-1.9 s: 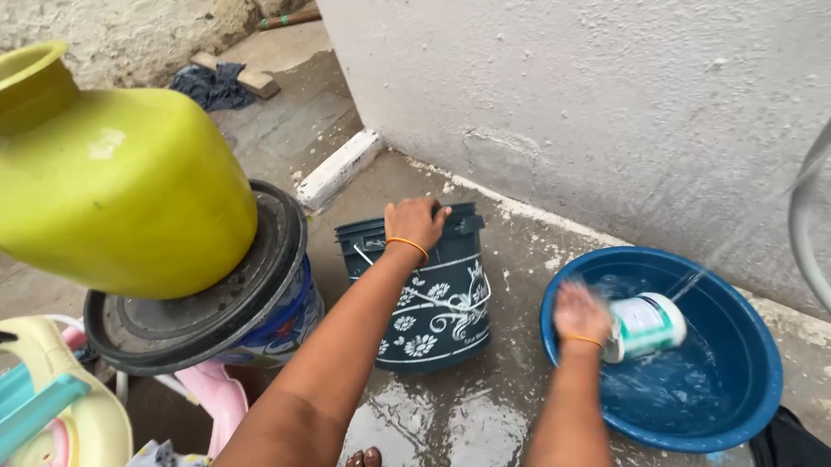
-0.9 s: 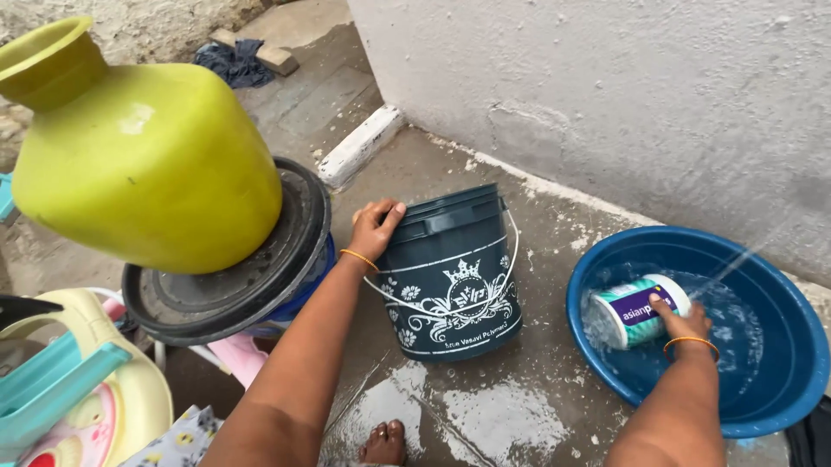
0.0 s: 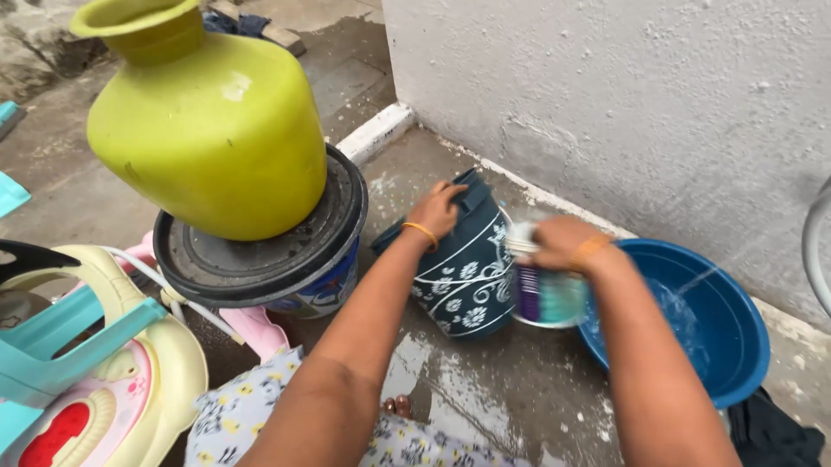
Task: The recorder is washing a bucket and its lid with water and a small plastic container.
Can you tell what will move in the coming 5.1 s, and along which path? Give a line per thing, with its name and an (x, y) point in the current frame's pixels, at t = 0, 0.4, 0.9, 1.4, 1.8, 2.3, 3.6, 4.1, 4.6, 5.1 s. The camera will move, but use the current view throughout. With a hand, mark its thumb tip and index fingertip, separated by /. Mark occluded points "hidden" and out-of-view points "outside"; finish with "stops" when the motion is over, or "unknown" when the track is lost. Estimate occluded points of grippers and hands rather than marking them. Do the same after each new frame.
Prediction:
dark teal bucket with white floral print: (461, 262) (465, 269) (514, 247) (495, 252) (499, 263) (499, 261) (453, 242) (473, 254) (488, 306) (481, 309)
small white, green and purple paint container: (545, 279) (518, 383) (494, 355) (489, 357) (498, 393) (492, 359) (536, 287) (659, 334) (650, 374) (704, 332)
left hand: (453, 205)/(466, 186) (489, 217)/(465, 212) (473, 246)/(472, 248) (472, 220)/(460, 213) (487, 231)/(485, 241) (470, 244)/(474, 244) (390, 220)/(401, 222) (396, 207)/(405, 211) (497, 241)/(483, 240) (467, 236)/(478, 217)
right hand: (522, 268)/(542, 255) (506, 362)/(509, 343) (474, 345)/(478, 322) (458, 331)/(467, 319) (487, 353)/(490, 344) (468, 353)/(471, 335) (591, 259)/(575, 252) (703, 349)/(680, 341) (673, 363)/(682, 376) (707, 325)/(717, 326)

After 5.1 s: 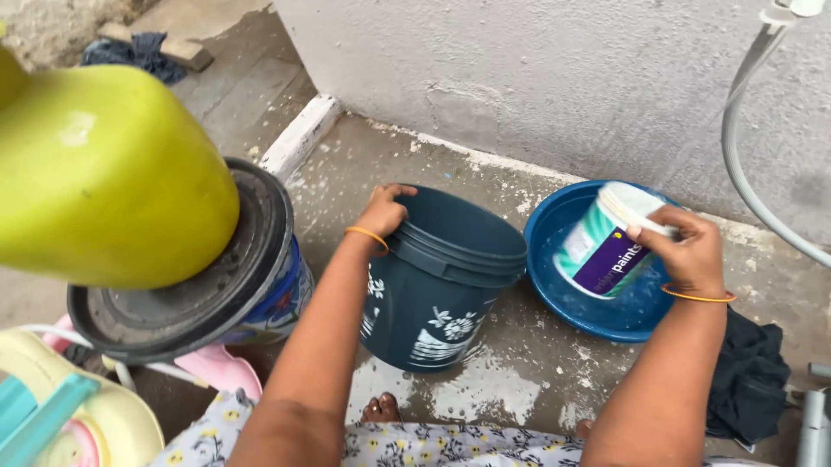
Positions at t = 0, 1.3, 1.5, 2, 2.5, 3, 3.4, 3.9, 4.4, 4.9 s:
dark teal bucket with white floral print: (435, 278) (419, 258) (410, 268) (412, 231) (399, 223) (407, 213) (449, 226) (436, 237) stops
small white, green and purple paint container: (613, 241) (535, 224) (535, 224) (535, 224) (535, 224) (535, 224) (564, 239) (576, 238) (562, 252) (550, 257)
left hand: (404, 211)/(411, 190) (370, 204)/(365, 192) (363, 225)/(357, 216) (395, 179)/(396, 152) (500, 279)/(500, 262) (415, 203)/(426, 171) (387, 220)/(375, 196) (377, 242)/(361, 231) (393, 238)/(382, 221) (397, 239)/(392, 226)
right hand: (634, 237)/(644, 235) (488, 243)/(508, 226) (492, 249)/(499, 218) (488, 241)/(509, 224) (441, 249)/(443, 235) (482, 257)/(491, 244) (609, 241)/(630, 232) (589, 274)/(634, 265) (582, 280)/(605, 284) (599, 258)/(620, 253)

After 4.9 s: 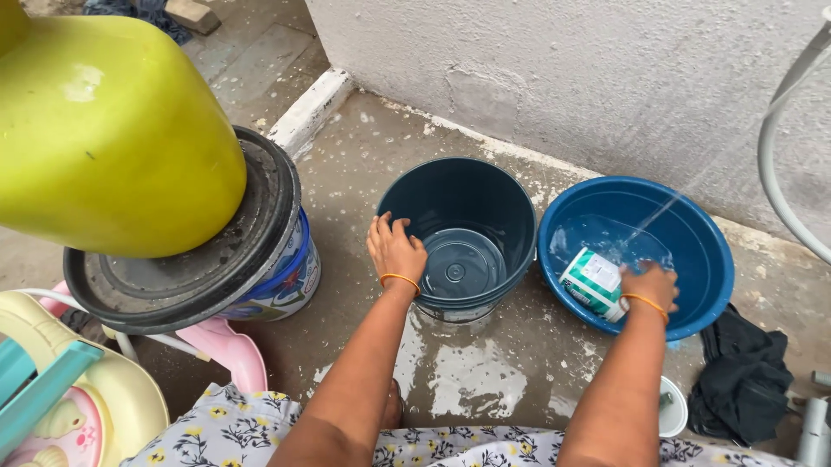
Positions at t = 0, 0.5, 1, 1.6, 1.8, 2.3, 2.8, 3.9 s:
small white, green and purple paint container: (597, 284) (601, 287) (604, 289) (605, 285) (610, 282) (611, 273) (611, 272) (434, 232)
left hand: (411, 238)/(407, 223) (417, 237)/(416, 225) (417, 237)/(416, 225) (419, 238)/(417, 226) (417, 237)/(416, 225) (422, 242)/(417, 230) (421, 234)/(420, 228) (439, 191)/(432, 193)
right hand: (623, 269)/(645, 264) (611, 281)/(629, 286) (607, 262)/(634, 260) (616, 268)/(626, 267) (640, 275)/(645, 276) (613, 293)/(636, 285) (618, 272)/(674, 272) (463, 245)/(439, 228)

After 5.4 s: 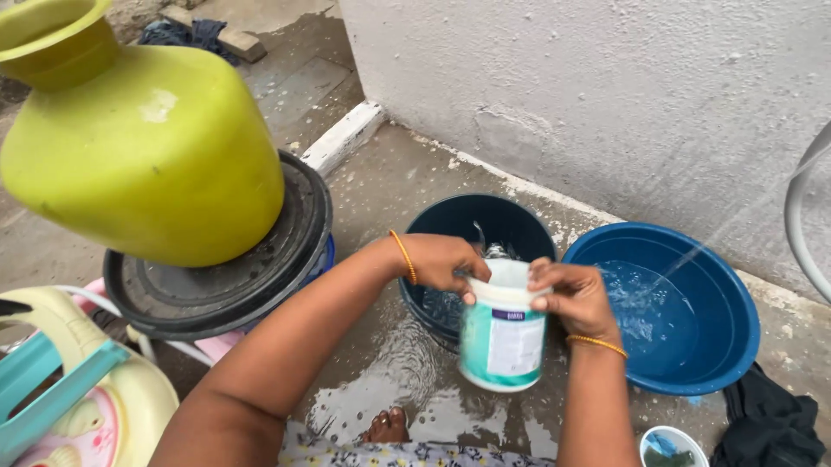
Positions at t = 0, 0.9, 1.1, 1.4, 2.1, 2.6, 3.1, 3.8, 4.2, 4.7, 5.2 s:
dark teal bucket with white floral print: (478, 259) (478, 259) (478, 259) (478, 259) (478, 259) (478, 259) (478, 259) (492, 328) (499, 339) (505, 334) (507, 344)
small white, green and purple paint container: (504, 327) (387, 308) (403, 308) (491, 280) (461, 293) (676, 278) (633, 284) stops
left hand: (469, 307)/(487, 286) (403, 305)/(414, 285) (430, 275)/(429, 268) (541, 257)/(541, 253) (483, 275)/(492, 264) (566, 452)/(592, 421) unknown
right hand: (541, 301)/(537, 286) (407, 269)/(400, 265) (421, 248)/(415, 246) (527, 212)/(507, 204) (506, 261)/(494, 240) (700, 279)/(714, 258) (459, 300)/(467, 302) (413, 351)/(406, 337) (497, 309)/(495, 295) (434, 354)/(443, 347) (524, 316)/(521, 301)

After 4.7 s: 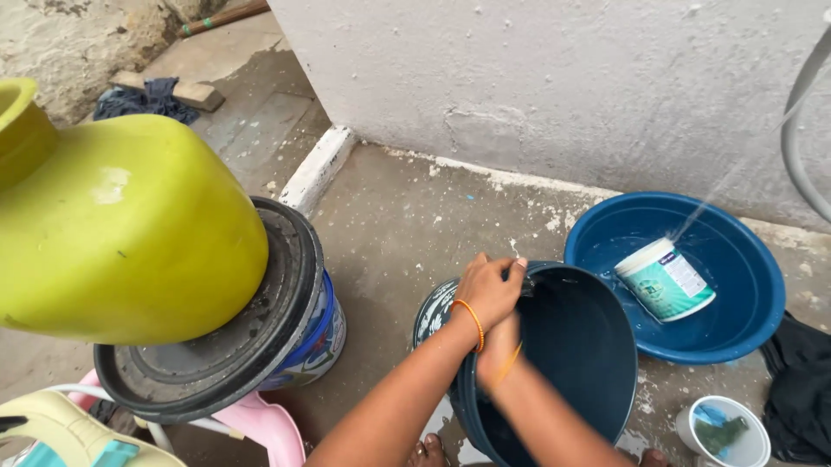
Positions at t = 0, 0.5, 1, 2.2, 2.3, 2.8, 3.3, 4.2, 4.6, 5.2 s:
dark teal bucket with white floral print: (535, 363) (537, 371) (544, 339) (504, 336) (479, 337) (486, 267) (474, 268) (477, 314) (510, 373) (511, 324)
left hand: (522, 261)/(513, 264) (564, 305)/(554, 277) (510, 250)/(494, 242) (351, 256)/(373, 285) (354, 262)/(379, 282) (353, 218)/(379, 263) (352, 245)/(372, 246) (387, 271)/(376, 220) (497, 336)/(501, 269) (424, 254)/(422, 258)
right hand: (458, 386)/(465, 376) (542, 326)/(535, 310) (448, 348)/(456, 335) (661, 280)/(637, 252) (640, 255)/(621, 245) (559, 254)/(529, 240) (593, 243)/(560, 229) (498, 292)/(535, 266) (500, 312)/(519, 275) (631, 251)/(641, 279)

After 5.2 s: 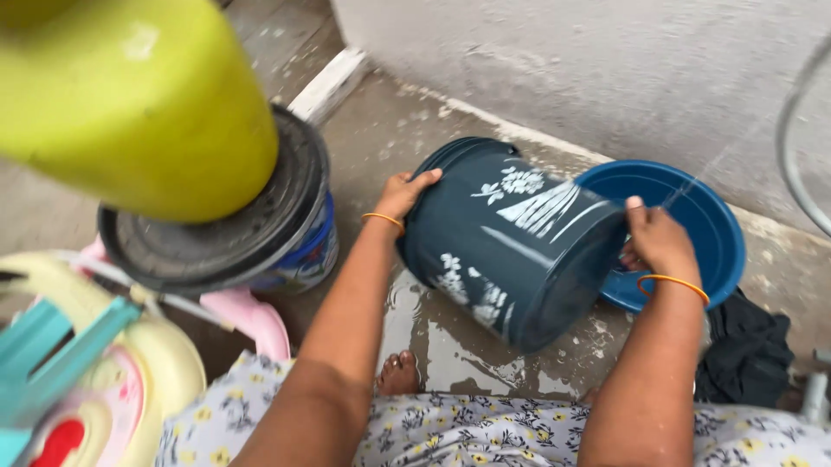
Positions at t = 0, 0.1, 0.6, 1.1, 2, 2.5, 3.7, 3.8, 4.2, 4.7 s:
dark teal bucket with white floral print: (509, 241) (512, 244) (520, 236) (503, 216) (479, 165) (484, 174) (475, 166) stops
small white, green and purple paint container: (635, 236) (635, 236) (635, 236) (635, 236) (635, 236) (635, 236) (622, 217) (630, 229) (609, 247) (631, 260)
left hand: (437, 175)/(432, 183) (428, 188)/(427, 196) (416, 232)/(430, 235) (405, 238)/(434, 236) (433, 258)/(464, 254) (469, 269)/(502, 273) (445, 189)/(426, 181) (440, 193)/(420, 185) (443, 196)/(423, 189) (459, 195)/(432, 192)
right hand: (629, 200)/(631, 230) (622, 188)/(628, 210) (522, 192)/(553, 172) (443, 224)/(479, 169) (458, 243)/(434, 196) (466, 217)/(443, 200) (601, 228)/(599, 220) (607, 252)/(603, 246) (610, 244)/(607, 228) (630, 239)/(629, 220)

